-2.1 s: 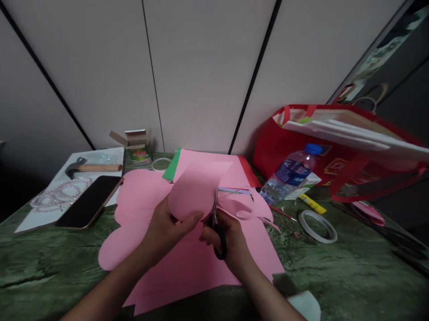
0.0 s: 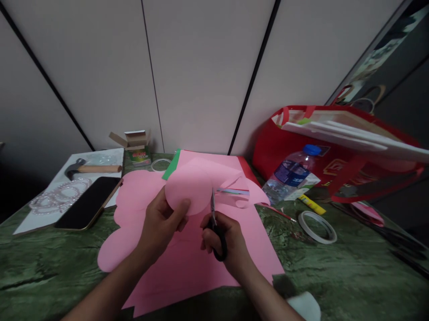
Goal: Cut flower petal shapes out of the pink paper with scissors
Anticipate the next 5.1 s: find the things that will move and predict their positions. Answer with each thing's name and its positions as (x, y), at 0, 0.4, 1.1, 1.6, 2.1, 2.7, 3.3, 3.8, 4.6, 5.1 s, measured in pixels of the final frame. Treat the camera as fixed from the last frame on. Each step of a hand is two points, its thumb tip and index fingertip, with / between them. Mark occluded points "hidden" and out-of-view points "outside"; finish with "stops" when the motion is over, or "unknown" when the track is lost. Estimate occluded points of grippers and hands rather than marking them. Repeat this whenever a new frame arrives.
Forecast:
pink paper petal: (189, 190) (194, 190) (187, 201) (187, 200) (187, 200) (188, 198) (187, 197) (188, 195) (187, 194) (180, 196)
left hand: (189, 199)/(185, 199) (196, 211)/(189, 190) (200, 213)/(191, 231) (201, 212)/(189, 230) (201, 214)/(190, 226) (198, 212)/(191, 228) (197, 211)/(188, 234) (197, 210)/(188, 233) (195, 206)/(184, 233) (192, 202)/(187, 229)
right hand: (200, 232)/(204, 229) (201, 231)/(205, 231) (194, 237)/(204, 229) (195, 238)/(205, 229) (194, 238)/(205, 229) (195, 235)/(203, 228) (199, 233)/(203, 227) (200, 233)/(203, 226) (201, 234)/(202, 228) (193, 239)/(199, 234)

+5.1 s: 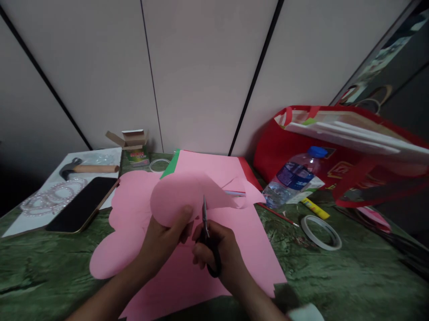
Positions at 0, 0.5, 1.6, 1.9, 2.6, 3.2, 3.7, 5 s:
pink paper petal: (177, 200) (180, 206) (181, 204) (180, 204) (180, 202) (176, 204) (182, 208) (182, 203)
left hand: (189, 207)/(184, 237) (196, 215)/(192, 235) (195, 216)/(188, 241) (194, 215)/(187, 242) (191, 213)/(183, 239) (191, 213)/(184, 237) (198, 219)/(194, 233) (193, 215)/(189, 230)
right hand: (190, 247)/(196, 241) (190, 247)/(199, 239) (194, 245)/(199, 235) (194, 245)/(198, 236) (194, 244)/(198, 237) (188, 248)/(196, 242) (191, 243)/(201, 236) (198, 243)/(197, 231)

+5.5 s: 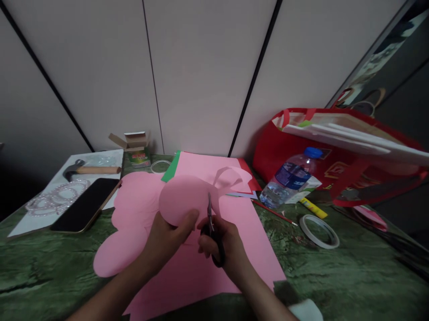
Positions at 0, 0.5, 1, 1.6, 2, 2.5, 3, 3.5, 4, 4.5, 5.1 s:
curled pink paper offcut: (227, 181) (227, 180) (224, 191) (223, 193) (224, 192) (224, 190) (224, 190) (223, 190) (222, 186) stops
left hand: (194, 212)/(187, 232) (193, 210)/(184, 233) (197, 214)/(192, 234) (198, 216)/(192, 237) (198, 215)/(193, 236) (196, 214)/(191, 229) (194, 212)/(187, 233) (194, 208)/(187, 232) (197, 216)/(197, 210) (196, 214)/(193, 221) (193, 210)/(185, 231)
right hand: (199, 240)/(199, 231) (199, 241)/(199, 231) (193, 244)/(202, 228) (194, 242)/(205, 220) (194, 239)/(205, 221) (196, 237)/(205, 221) (198, 237)/(204, 219) (194, 240)/(205, 224) (195, 241)/(209, 213) stops

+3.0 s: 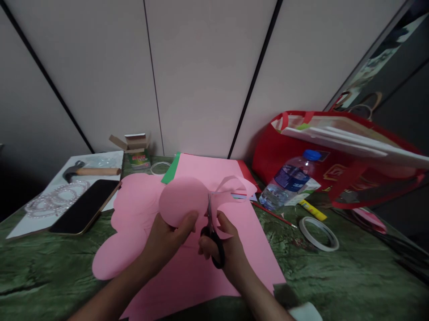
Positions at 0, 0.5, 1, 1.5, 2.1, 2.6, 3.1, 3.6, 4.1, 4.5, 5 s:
black-handled scissors: (211, 230) (209, 232) (210, 230) (211, 230) (211, 230) (211, 230) (212, 229) (212, 227) (223, 220) (218, 223) (218, 223)
pink paper petal: (184, 202) (182, 203) (186, 207) (185, 205) (185, 201) (185, 200) (186, 198) (188, 196) (175, 186) (171, 184) (167, 182)
curled pink paper offcut: (224, 192) (222, 192) (222, 188) (222, 187) (222, 187) (222, 187) (223, 187) (226, 189) (233, 183) (236, 184) (249, 212)
left hand: (194, 213)/(187, 235) (194, 210)/(186, 233) (197, 217)/(197, 211) (196, 215)/(192, 223) (193, 212)/(185, 232) (193, 212)/(180, 235) (192, 212)/(176, 234) (191, 206)/(179, 232) (180, 198)/(174, 220) (183, 199)/(186, 211) (181, 198)/(186, 203)
right hand: (198, 239)/(204, 221) (194, 242)/(205, 226) (195, 243)/(209, 214) (196, 240)/(209, 215) (195, 237)/(206, 215) (196, 234)/(206, 214) (197, 234)/(207, 215) (199, 228)/(209, 215) (206, 217)/(218, 214) (205, 218)/(214, 211) (206, 218)/(214, 211)

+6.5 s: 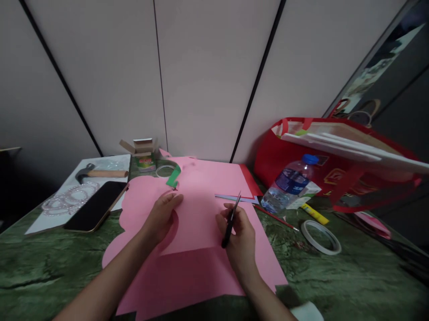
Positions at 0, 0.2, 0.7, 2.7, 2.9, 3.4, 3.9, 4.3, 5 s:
black-handled scissors: (231, 222) (226, 221) (244, 216) (208, 235) (211, 233) (212, 235) (211, 233) (214, 232) (220, 232)
pink paper sheet with cut edge: (198, 214) (199, 214) (211, 210) hidden (190, 195) (186, 193) (187, 192) (190, 194) (191, 196)
left hand: (186, 196)/(185, 203) (188, 196)/(188, 198) (220, 240)/(224, 243) unknown
right hand: (219, 215)/(224, 208) (212, 217)/(217, 212) (232, 208)/(234, 205) (192, 243)/(197, 236) (196, 237)/(199, 235) (196, 245)/(197, 230) (196, 239)/(200, 232) (197, 236)/(202, 227) (204, 232)/(205, 224)

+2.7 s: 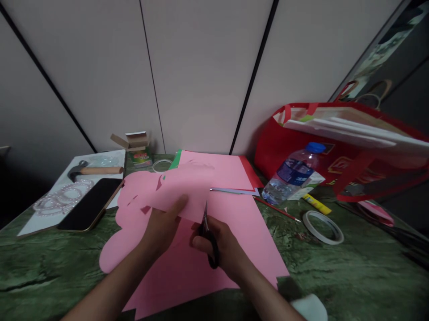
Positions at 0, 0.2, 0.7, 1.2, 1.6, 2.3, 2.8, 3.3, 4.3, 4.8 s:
black-handled scissors: (206, 232) (209, 230) (209, 232) (209, 230) (212, 229) (219, 229) stops
right hand: (188, 242)/(194, 233) (192, 235)/(196, 232) (192, 245)/(194, 227) (192, 238)/(197, 229) (193, 234)/(199, 224) (201, 230)/(203, 221) (201, 227)/(202, 222) (202, 225)/(203, 224) (200, 233)/(205, 221) (201, 231)/(205, 220)

